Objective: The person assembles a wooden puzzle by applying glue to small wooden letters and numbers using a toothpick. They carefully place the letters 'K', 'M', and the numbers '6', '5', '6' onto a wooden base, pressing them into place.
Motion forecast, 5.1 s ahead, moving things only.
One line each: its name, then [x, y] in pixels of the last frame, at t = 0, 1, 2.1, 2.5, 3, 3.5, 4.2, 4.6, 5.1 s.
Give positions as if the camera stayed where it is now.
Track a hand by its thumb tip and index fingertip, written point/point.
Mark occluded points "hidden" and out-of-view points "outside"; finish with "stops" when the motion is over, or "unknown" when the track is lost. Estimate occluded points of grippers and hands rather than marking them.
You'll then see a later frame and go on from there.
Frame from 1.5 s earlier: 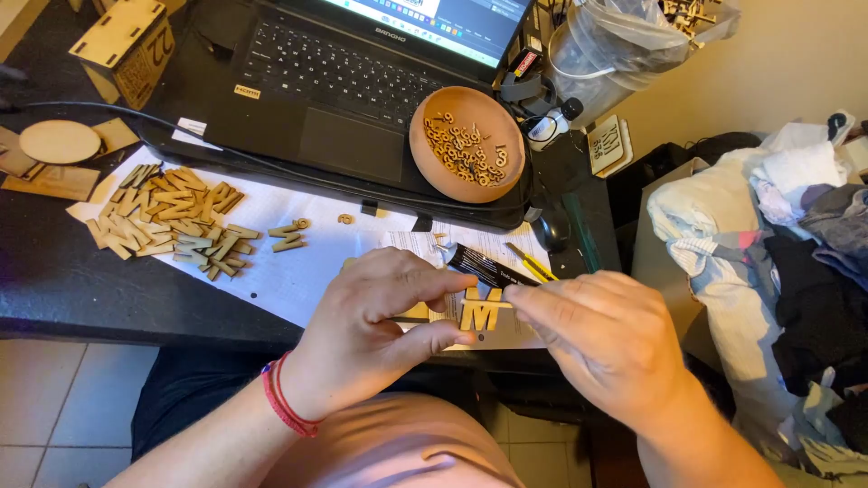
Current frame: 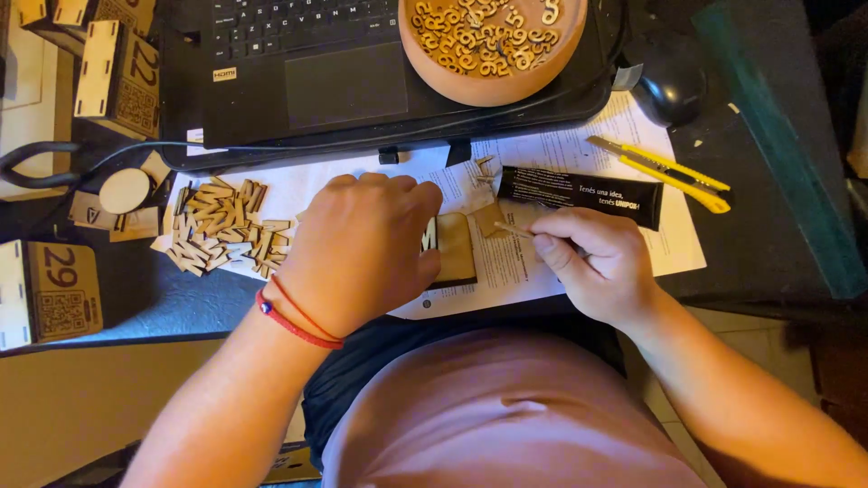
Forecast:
wooden letter M: [429, 236] [425, 221] [416, 219] [417, 227] [414, 231] stops
thin wooden stick: [532, 237] hidden hidden [473, 240] [469, 236] [472, 245] [464, 247] [468, 245] [452, 245]
rectangular wooden base: [448, 251] [420, 241] [418, 237] [419, 245] [415, 248] [416, 248] [411, 248] stops
left hand: [423, 251]/[409, 232] [409, 248]/[400, 207] [408, 237]/[412, 212] [411, 245]/[413, 219] stops
right hand: [538, 240]/[531, 233] [478, 253]/[473, 251] [481, 240]/[483, 238] [459, 243]/[460, 239] [456, 241]/[468, 227] [460, 248]/[470, 237] [453, 249]/[464, 237] [457, 247]/[462, 235] [446, 249]/[450, 232]

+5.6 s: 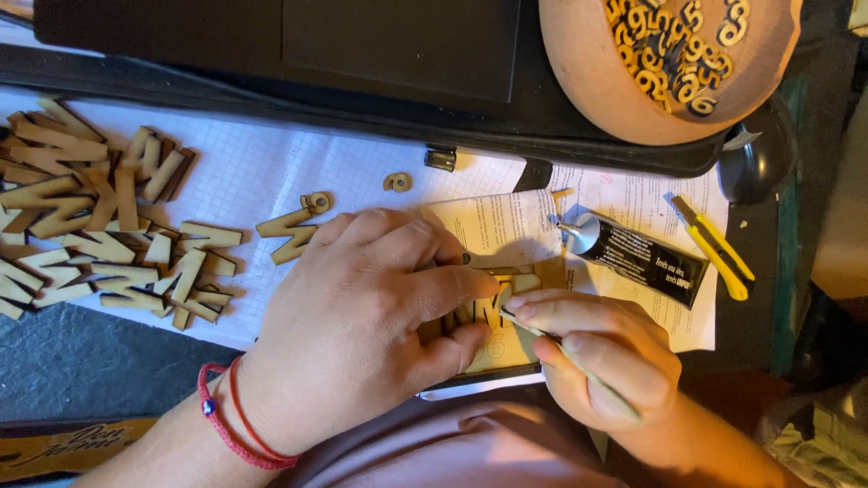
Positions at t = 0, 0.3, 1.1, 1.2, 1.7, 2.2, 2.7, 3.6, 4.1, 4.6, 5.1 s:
wooden letter M: [491, 306] [493, 307] [500, 306] [502, 305] [514, 294] [511, 292] [514, 292] [516, 290] [513, 291] stops
thin wooden stick: [572, 359] [574, 356] [622, 343] [613, 350] [565, 383] [552, 385] [561, 382] [554, 379] [557, 384] [555, 379] [560, 378]
rectangular wooden base: [481, 327] [483, 327] [486, 326] [489, 326] [507, 313] [506, 306] [505, 309] [510, 306] stops
left hand: [490, 335]/[491, 291] [493, 335]/[491, 291] [494, 338]/[499, 287] [498, 339]/[504, 273] [501, 318]/[498, 275] [503, 314]/[495, 271] [510, 317]/[504, 279] [514, 314]/[505, 275] [510, 312]/[508, 277] [507, 313]/[503, 273] [513, 317]/[487, 276]
right hand: [538, 344]/[579, 352] [527, 333]/[579, 345] [596, 342]/[600, 325] [575, 345]/[575, 339] [573, 370]/[570, 349] [554, 363]/[562, 343] [576, 371]/[565, 347] [570, 359]/[561, 342] stops

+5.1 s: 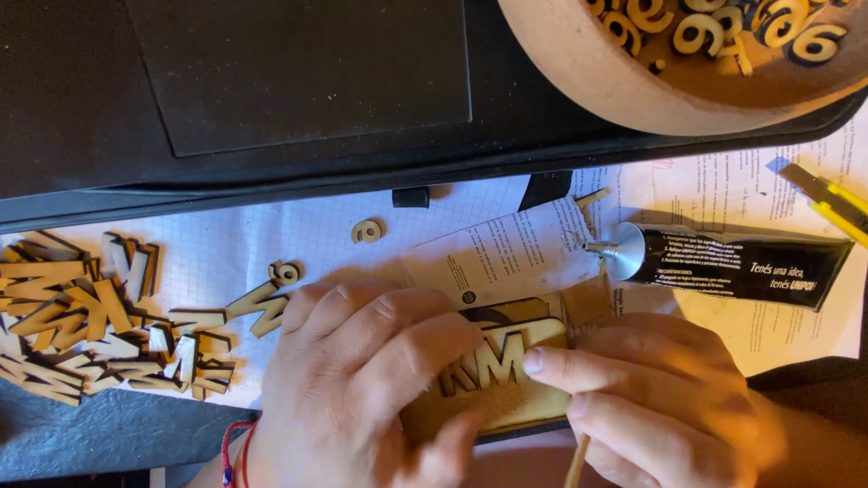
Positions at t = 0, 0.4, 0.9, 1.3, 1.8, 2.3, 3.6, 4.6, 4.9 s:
thin wooden stick: [578, 460] [598, 478] [568, 454] [568, 455] [569, 452] [568, 451] [557, 456] [615, 472] [587, 471]
left hand: [488, 413]/[471, 340] [457, 408]/[459, 352] [451, 390]/[459, 347] [465, 391]/[447, 346] [450, 386]/[447, 349] [460, 387]/[447, 348] [444, 388]/[438, 349] [438, 400]/[468, 379] [450, 387]/[486, 359]
right hand: [590, 433]/[585, 408] [578, 431]/[611, 445] [577, 409]/[569, 403] [575, 415]/[574, 407] [578, 403]/[562, 395] [577, 397]/[565, 399] [564, 407]/[562, 401] [588, 424]/[573, 423] [582, 429]/[606, 434]

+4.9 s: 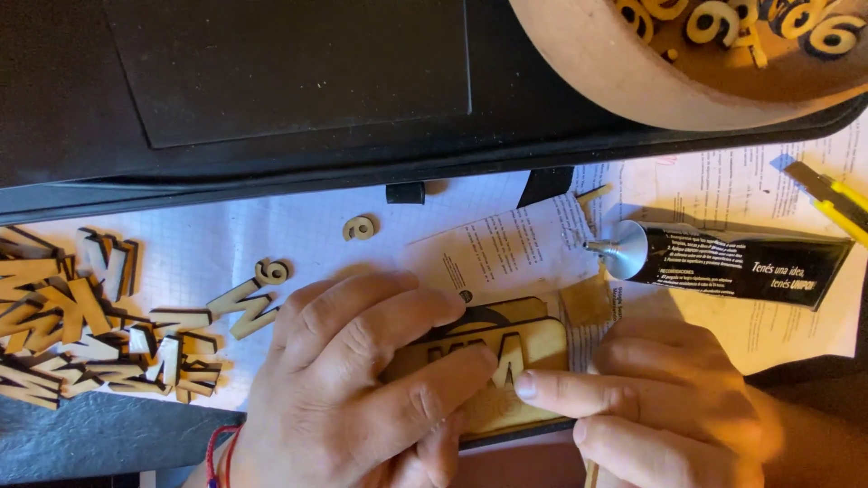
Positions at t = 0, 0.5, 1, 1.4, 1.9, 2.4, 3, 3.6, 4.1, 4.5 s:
thin wooden stick: [591, 474] [592, 471] [633, 457] [622, 474] [601, 458] [596, 447] [601, 451] [597, 482] [655, 417] [700, 389]
left hand: [452, 389]/[488, 360] [454, 389]/[493, 354] [456, 410]/[474, 344] [446, 400]/[458, 354] [441, 403]/[440, 349] [425, 383]/[423, 357] [433, 381]/[439, 353] [422, 417]/[480, 388] [378, 420]/[408, 396] [285, 440]/[327, 455]
right hand: [587, 432]/[610, 435] [571, 448]/[585, 421] [630, 380]/[631, 458] [594, 406]/[634, 465] [618, 390]/[593, 423] [619, 393]/[587, 407] [614, 392]/[595, 398] [607, 419]/[603, 426] [662, 378]/[644, 398] [685, 361]/[658, 367]

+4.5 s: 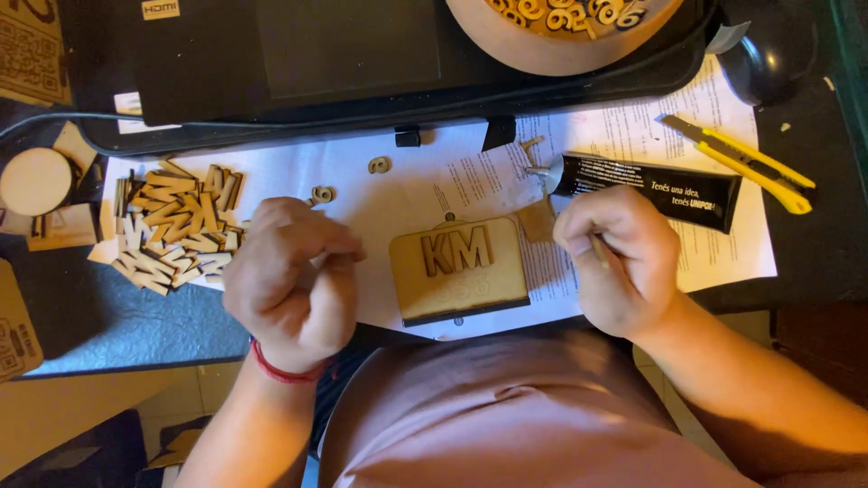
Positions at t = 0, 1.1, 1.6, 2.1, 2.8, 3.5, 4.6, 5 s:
thin wooden stick: [597, 249] hidden [625, 222] [620, 231] [546, 332] [540, 333] [647, 167] [614, 203]
rectangular wooden base: [458, 271] [458, 271] [458, 271] [458, 271] [460, 283] [459, 273] [447, 238] [447, 238]
small wooden number 6: [323, 195] [323, 195] [323, 195] [323, 195] [323, 195] [323, 195] [325, 206] [363, 257]
wooden letter M: [304, 222] [304, 222] [304, 222] [311, 250] [306, 264] [299, 282] stops
left hand: [331, 247]/[354, 254] [330, 408]/[364, 403] [290, 257]/[270, 218] [283, 273]/[319, 242] [473, 387]/[464, 283] [460, 366]/[441, 291] [305, 209]/[325, 189] [342, 252]/[364, 253]
right hand: [583, 228]/[571, 241] [589, 242]/[560, 222] [678, 277]/[594, 225] [659, 285]/[586, 224] [510, 340]/[518, 308] [501, 331]/[499, 304] [640, 171]/[635, 153] [592, 206]/[578, 196]

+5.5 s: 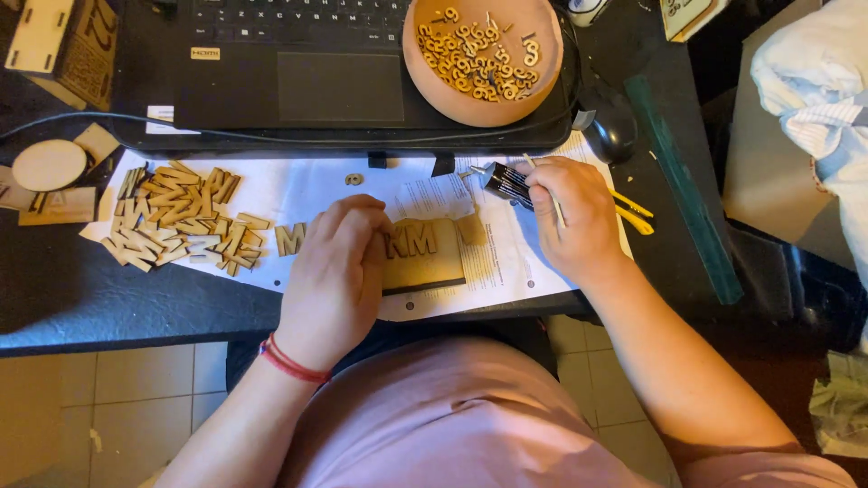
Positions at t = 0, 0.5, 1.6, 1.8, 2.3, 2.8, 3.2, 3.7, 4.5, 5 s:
thin wooden stick: [548, 190] [546, 199] [463, 149] [468, 148] [492, 147] [495, 171] [466, 164] [530, 159] [553, 263] [540, 280]
small wooden number 6: hidden hidden [302, 218] [296, 214] [296, 213] [313, 221] [298, 218] [298, 220] [449, 250] [462, 262]
left hand: [368, 230]/[387, 233] [345, 223]/[363, 225] [286, 216]/[296, 198] [280, 216]/[291, 205] [288, 219]/[289, 198] [308, 233]/[309, 219] [294, 225]/[291, 209] [299, 229]/[292, 213] [447, 267]/[450, 237] [460, 281]/[462, 248]
right hand: [536, 184]/[529, 184] [505, 210]/[523, 196] [456, 170]/[455, 161] [458, 168]/[456, 160] [485, 148]/[487, 139] [485, 171]/[492, 159] [452, 183]/[457, 184] [527, 164]/[527, 153] [545, 263]/[550, 257] [528, 275]/[528, 273]

